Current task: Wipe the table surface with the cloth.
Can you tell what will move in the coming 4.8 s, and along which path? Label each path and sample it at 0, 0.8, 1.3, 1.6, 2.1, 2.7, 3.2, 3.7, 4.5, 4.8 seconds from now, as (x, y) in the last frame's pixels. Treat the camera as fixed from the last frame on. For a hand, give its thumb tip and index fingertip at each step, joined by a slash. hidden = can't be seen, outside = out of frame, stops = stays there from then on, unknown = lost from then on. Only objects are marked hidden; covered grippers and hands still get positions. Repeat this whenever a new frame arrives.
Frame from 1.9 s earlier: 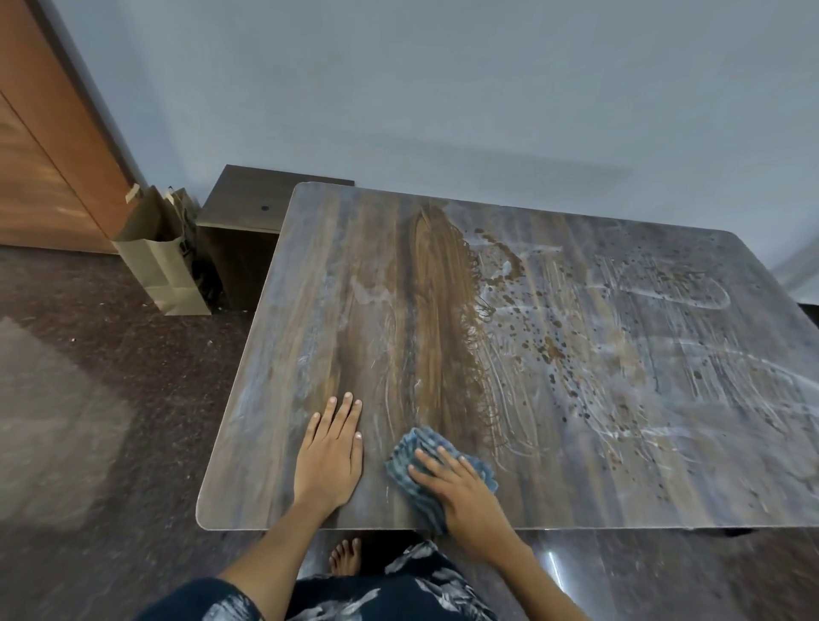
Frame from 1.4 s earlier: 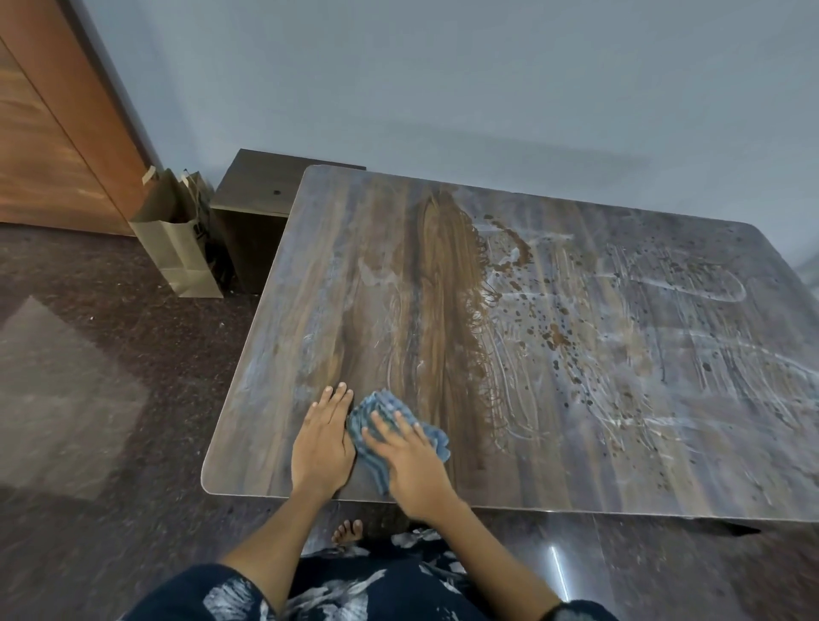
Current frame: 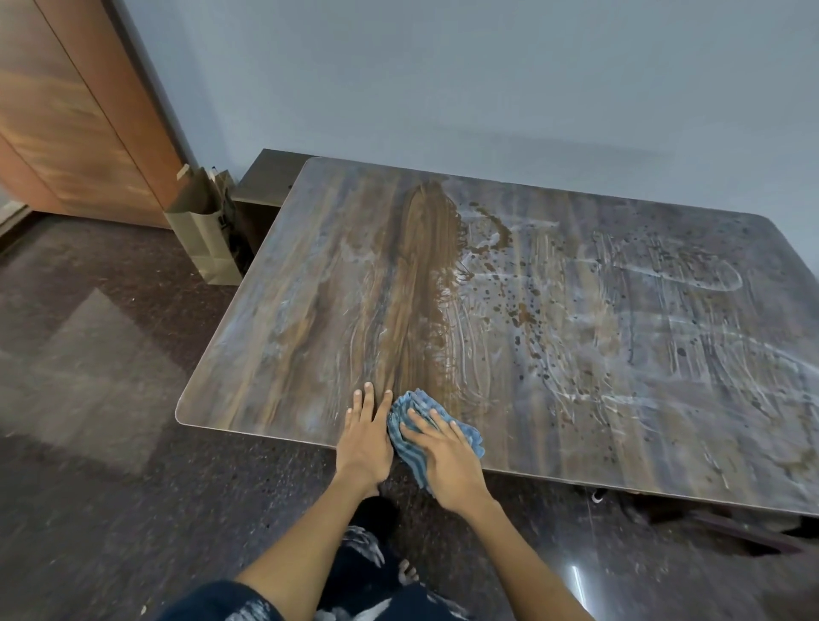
blue striped cloth: (429, 434) (446, 314) (465, 255) (470, 226) (466, 188) (480, 191) (482, 207) (463, 222) (477, 247) (486, 225)
left hand: (381, 430)/(382, 381) (414, 307)/(413, 274) (433, 248)/(431, 225) (444, 224)/(437, 204) (449, 214)/(439, 197) (441, 217)/(438, 204) (436, 217)/(428, 201) (423, 216)/(421, 200) (424, 226)/(421, 212) (426, 236)/(421, 222)
right hand: (417, 445)/(400, 416) (442, 321)/(426, 302) (462, 262)/(448, 245) (467, 232)/(455, 216) (459, 192)/(455, 177) (473, 190)/(467, 179) (479, 212)/(470, 199) (456, 234)/(448, 217) (472, 264)/(462, 237) (472, 236)/(473, 212)

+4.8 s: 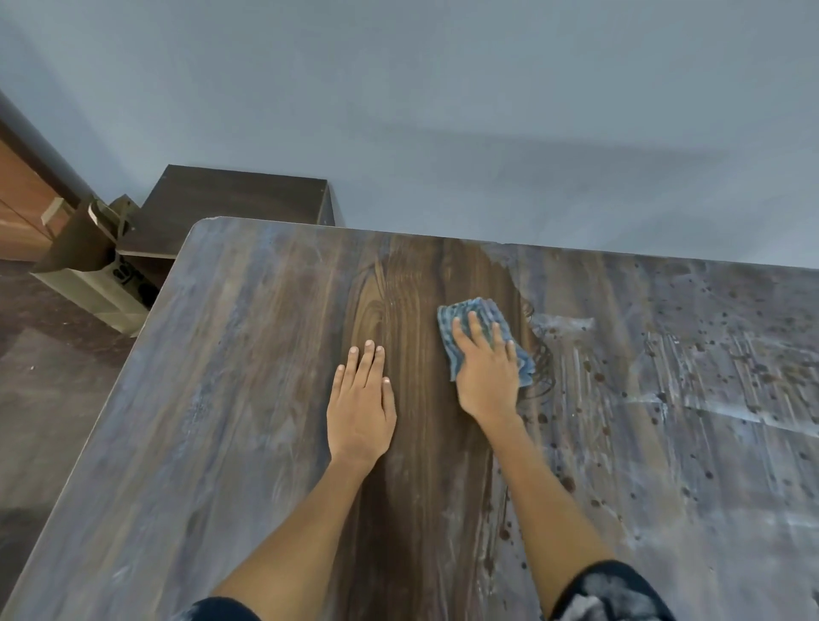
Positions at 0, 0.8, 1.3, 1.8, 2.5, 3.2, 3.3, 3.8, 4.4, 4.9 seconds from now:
blue striped cloth: (480, 339) (424, 431) (489, 430) (518, 496) (501, 537) (499, 578) (484, 560) outside outside outside
left hand: (382, 376)/(375, 344) (360, 471)/(358, 428) (349, 508)/(346, 461) (348, 523)/(341, 475) (347, 560)/(334, 510) (338, 603)/(329, 542) (340, 607)/(329, 546) outside/(319, 591) outside outside
right hand: (459, 358)/(458, 315) (415, 462)/(394, 410) (465, 452)/(461, 398) (509, 519)/(496, 467) (501, 558)/(470, 505) (483, 591)/(460, 543) (467, 581)/(445, 532) outside/(481, 607) outside outside

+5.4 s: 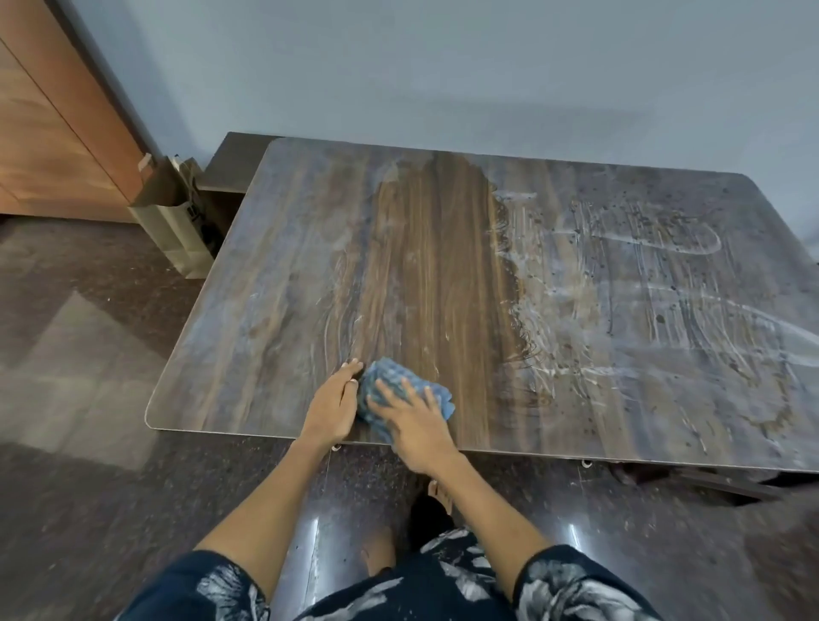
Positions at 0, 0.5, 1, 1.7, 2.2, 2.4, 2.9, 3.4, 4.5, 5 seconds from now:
blue striped cloth: (401, 397) (520, 368) (500, 373) (496, 235) (495, 171) (486, 161) (522, 166) (531, 187) (506, 227) (503, 216)
left hand: (349, 380)/(358, 365) (405, 369)/(409, 349) (442, 320)/(434, 298) (459, 253)/(449, 232) (469, 195)/(457, 180) (468, 195)/(457, 179) (464, 193)/(454, 180) (457, 196)/(452, 182) (459, 206)/(451, 192) (461, 223)/(453, 208)
right hand: (380, 423)/(367, 393) (517, 377)/(499, 354) (507, 389)/(477, 371) (496, 243)/(479, 229) (491, 175)/(481, 164) (479, 164)/(471, 152) (515, 169)/(508, 158) (527, 193)/(517, 181) (505, 236)/(488, 225) (499, 220)/(486, 211)

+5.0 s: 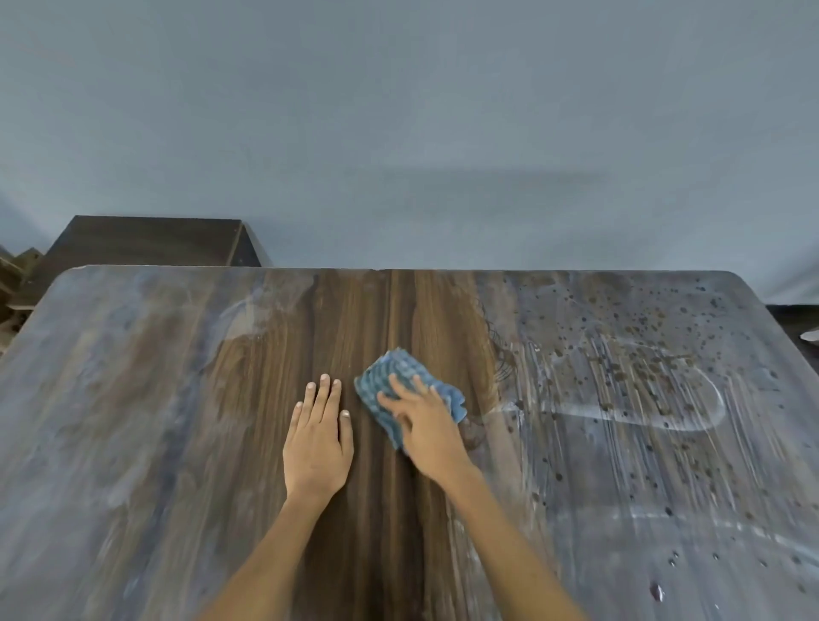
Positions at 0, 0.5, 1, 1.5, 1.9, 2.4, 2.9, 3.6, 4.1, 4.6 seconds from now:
blue striped cloth: (404, 394) (457, 404) (477, 511) (428, 616) (451, 549) (508, 573) outside outside outside (566, 608)
left hand: (341, 410)/(330, 379) (335, 476)/(325, 437) (325, 550)/(314, 503) (317, 606)/(305, 551) outside/(296, 595) outside outside outside outside outside/(482, 564)
right hand: (398, 405)/(380, 385) (447, 409)/(434, 385) (478, 518)/(454, 489) outside/(396, 603) (443, 566)/(425, 518) (501, 584)/(478, 536) outside outside outside (576, 618)/(536, 592)

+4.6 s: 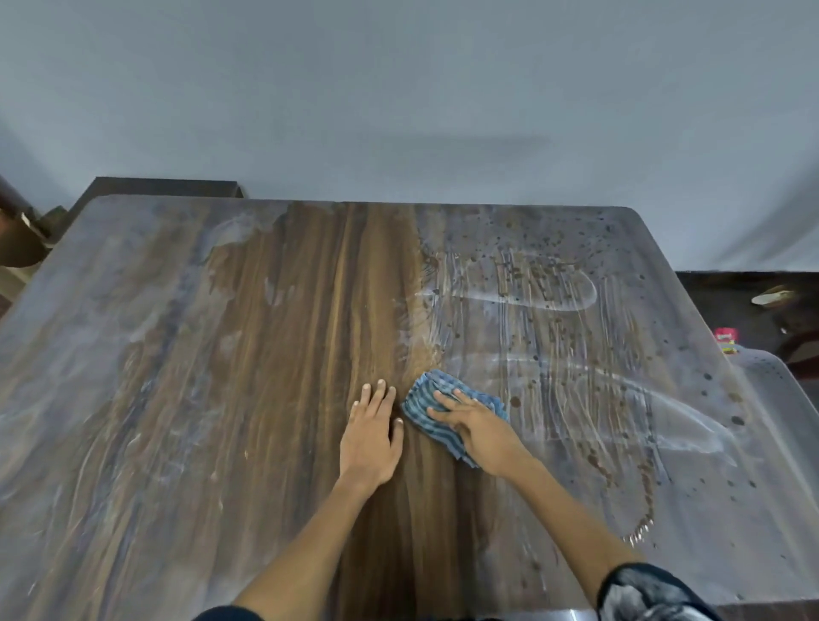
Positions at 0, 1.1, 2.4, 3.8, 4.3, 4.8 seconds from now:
blue striped cloth: (448, 412) (400, 218) (432, 307) (458, 341) (458, 373) (443, 403)
left hand: (396, 411)/(389, 379) (395, 263)/(386, 245) (391, 248)/(379, 246) (387, 330)/(389, 312) (381, 362)/(381, 337) (386, 391)/(375, 359)
right hand: (453, 417)/(429, 405) (398, 230)/(384, 210) (430, 342)/(409, 314) (458, 363)/(438, 329) (460, 397)/(438, 361) (446, 428)/(420, 395)

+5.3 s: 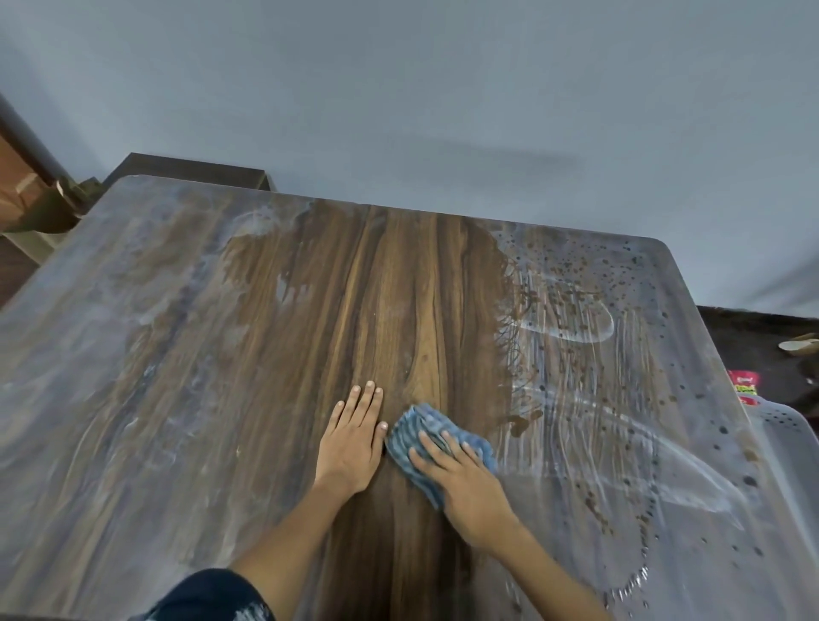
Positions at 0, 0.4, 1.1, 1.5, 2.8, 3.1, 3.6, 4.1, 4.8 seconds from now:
blue striped cloth: (435, 451) (478, 418) (422, 544) (469, 496) (534, 425) (524, 380) (525, 285) (498, 239) (503, 258)
left hand: (381, 419)/(372, 382) (376, 432)/(368, 396) (369, 453)/(364, 415) (360, 475)/(355, 438) (482, 441)/(462, 400) (480, 372)/(462, 339) (490, 284)/(470, 258) (482, 272)/(467, 249) (478, 271)/(466, 248)
right hand: (433, 480)/(412, 437) (464, 442)/(456, 399) (423, 579)/(395, 537) (452, 525)/(439, 482) (533, 441)/(510, 414) (523, 395)/(504, 370) (523, 294)/(507, 278) (492, 250)/(480, 233) (497, 270)/(483, 248)

